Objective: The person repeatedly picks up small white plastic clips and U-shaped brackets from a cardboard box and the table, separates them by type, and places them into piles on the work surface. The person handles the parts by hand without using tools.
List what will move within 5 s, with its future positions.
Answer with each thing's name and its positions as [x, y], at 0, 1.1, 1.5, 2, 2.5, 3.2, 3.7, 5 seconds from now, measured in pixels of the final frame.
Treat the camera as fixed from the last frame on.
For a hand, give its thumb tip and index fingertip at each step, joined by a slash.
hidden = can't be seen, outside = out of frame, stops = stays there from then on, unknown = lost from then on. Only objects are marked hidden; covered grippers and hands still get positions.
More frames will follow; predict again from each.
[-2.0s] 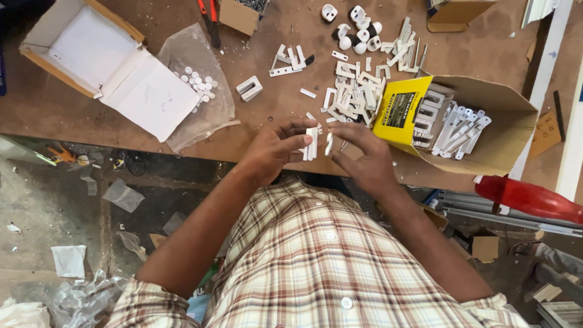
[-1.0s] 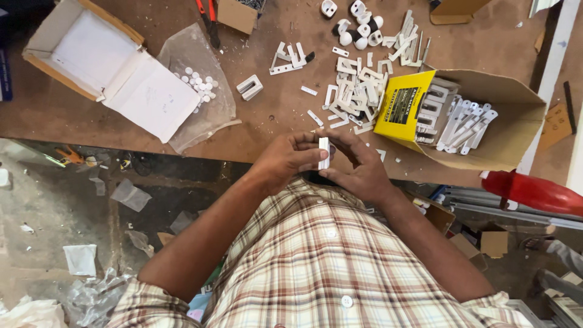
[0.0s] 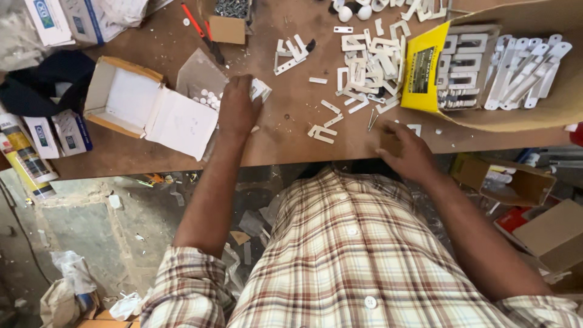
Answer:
thin stack of white U-shaped brackets: [322, 134] [324, 125] [336, 119] [311, 122] [308, 134] [308, 133] [328, 132] [323, 147]
broken white bracket piece: hidden hidden hidden hidden hidden hidden [351, 126] [318, 133]
left hand: [259, 97]/[252, 75] [323, 132]/[327, 107] [339, 127]/[339, 114] [318, 124]/[316, 116] [314, 133]/[313, 125] [311, 134]/[309, 126] [323, 129]/[331, 127] [319, 141]/[330, 133]
right hand: [380, 152]/[386, 123] [325, 138]/[323, 127] [336, 126]/[332, 118] [336, 136]/[334, 126] [346, 96]/[354, 76] [374, 104]/[358, 92] [358, 136]/[353, 112] [336, 148]/[330, 145]

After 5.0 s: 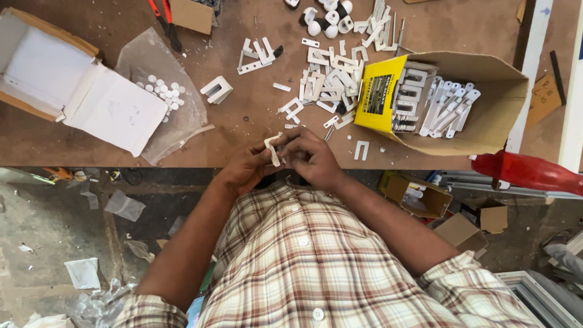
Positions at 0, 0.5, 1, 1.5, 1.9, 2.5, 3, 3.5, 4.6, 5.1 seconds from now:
thin stack of white U-shaped brackets: [274, 155] [272, 136] [258, 122] [257, 122] [277, 130] [270, 138] [257, 138] [268, 119] [274, 144] [235, 115]
broken white bracket piece: [272, 140] [266, 50] hidden hidden hidden hidden hidden hidden hidden hidden
white U-shaped bracket: hidden hidden hidden [292, 76] [289, 128] [271, 141] hidden hidden hidden hidden
white U-shaped bracket: hidden hidden [316, 51] [316, 51] [316, 51] [316, 51] [315, 62] [307, 95] [278, 146] hidden
left hand: [271, 148]/[282, 141] [270, 132]/[277, 131] [264, 127]/[260, 115] [264, 126]/[259, 114] [279, 133]/[284, 127] [272, 140]/[273, 135] [263, 140]/[263, 133] [276, 125]/[276, 113] [281, 151]/[281, 141] [249, 116]/[230, 107]
right hand: [289, 157]/[284, 154] [265, 78]/[261, 53] [291, 87]/[295, 76] [289, 87]/[285, 75] [295, 124]/[291, 117] [290, 110]/[283, 100] [312, 71]/[312, 58] [311, 100]/[308, 93] [285, 144]/[281, 134] [288, 161]/[284, 155]

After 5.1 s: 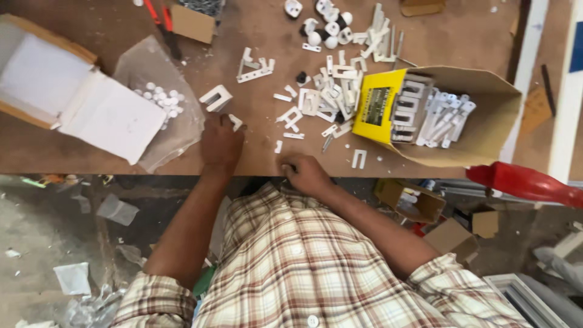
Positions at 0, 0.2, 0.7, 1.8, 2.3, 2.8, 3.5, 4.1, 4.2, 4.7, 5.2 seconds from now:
thin stack of white U-shaped brackets: [234, 122] [235, 118] [233, 118] [213, 121] stops
left hand: [247, 122]/[229, 114] [247, 124]/[228, 108] [240, 135]/[221, 112] [244, 216]/[227, 203] [242, 221]/[226, 209] [240, 222]/[223, 211] [240, 225]/[224, 213] stops
right hand: [285, 168]/[281, 162] [291, 171]/[288, 165] [311, 174]/[309, 166] [357, 123]/[348, 117] [358, 117]/[355, 113] [355, 113]/[353, 110] [362, 116]/[347, 114] [355, 116]/[346, 113] [357, 115]/[346, 113] [349, 114]/[346, 108] [348, 113]/[345, 109]

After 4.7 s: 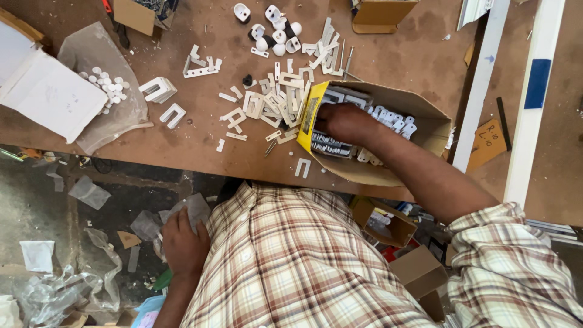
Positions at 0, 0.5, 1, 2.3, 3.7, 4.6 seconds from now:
small white plastic clip: hidden hidden hidden hidden [244, 187] [230, 198]
left hand: [199, 223]/[185, 207] [200, 223]/[186, 208] [200, 222]/[186, 208] [196, 216]/[184, 202] [252, 186]/[266, 164] [244, 190]/[255, 180]
right hand: [317, 127]/[317, 121] [315, 126]/[314, 121] [322, 134]/[315, 125] [335, 132]/[318, 125] [263, 193]/[267, 184] [328, 134]/[327, 129]

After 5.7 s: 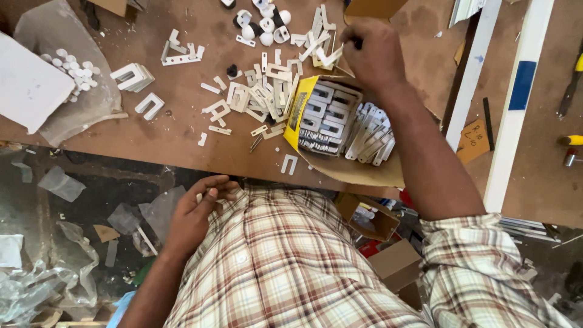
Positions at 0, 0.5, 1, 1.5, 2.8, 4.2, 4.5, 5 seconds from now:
small white plastic clip: [200, 197] [191, 208] [190, 209] [189, 208] [182, 209] [183, 211] [180, 223] [196, 205]
left hand: [214, 189]/[226, 178] [206, 199]/[217, 188] [205, 199]/[215, 188] [204, 199]/[214, 188] [196, 199]/[207, 188] [196, 201]/[207, 192] [193, 213]/[204, 203] [212, 198]/[221, 191]
right hand: [349, 41]/[346, 36] [325, 130]/[321, 124] [313, 127]/[308, 122] [316, 129]/[310, 119] [307, 130]/[307, 124] [367, 35]/[370, 33] [410, 99]/[414, 99] [344, 138]/[340, 131]

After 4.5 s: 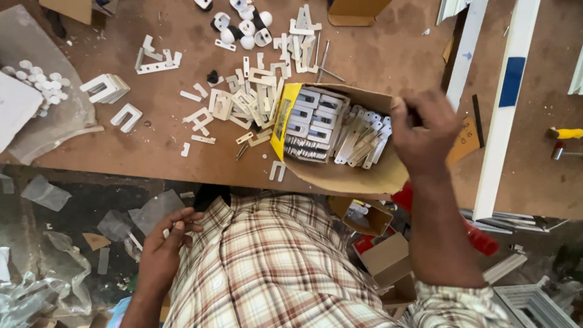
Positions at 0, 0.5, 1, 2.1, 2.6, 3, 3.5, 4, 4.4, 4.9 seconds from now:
small white plastic clip: [166, 233] [182, 215] [174, 224] [178, 220] [178, 218] [179, 218] [177, 218] [172, 216] [183, 214] [184, 208]
white L-shaped plastic piece: hidden hidden hidden hidden hidden hidden [366, 107] [306, 10] stops
left hand: [180, 222]/[191, 212] [198, 207]/[208, 198] [188, 212]/[199, 203] [192, 210]/[202, 201] [192, 208]/[202, 198] [193, 208]/[203, 198] [191, 207]/[202, 199] [188, 208]/[198, 199] [197, 205]/[207, 198] [198, 199]/[208, 191]
right hand: [395, 101]/[400, 101] [332, 140]/[328, 133] [325, 126]/[318, 120] [332, 127]/[322, 118] [330, 127]/[321, 117] [327, 131]/[323, 121] [378, 116]/[377, 104] [366, 67]/[373, 56] [336, 130]/[332, 121] [332, 121]/[326, 110]

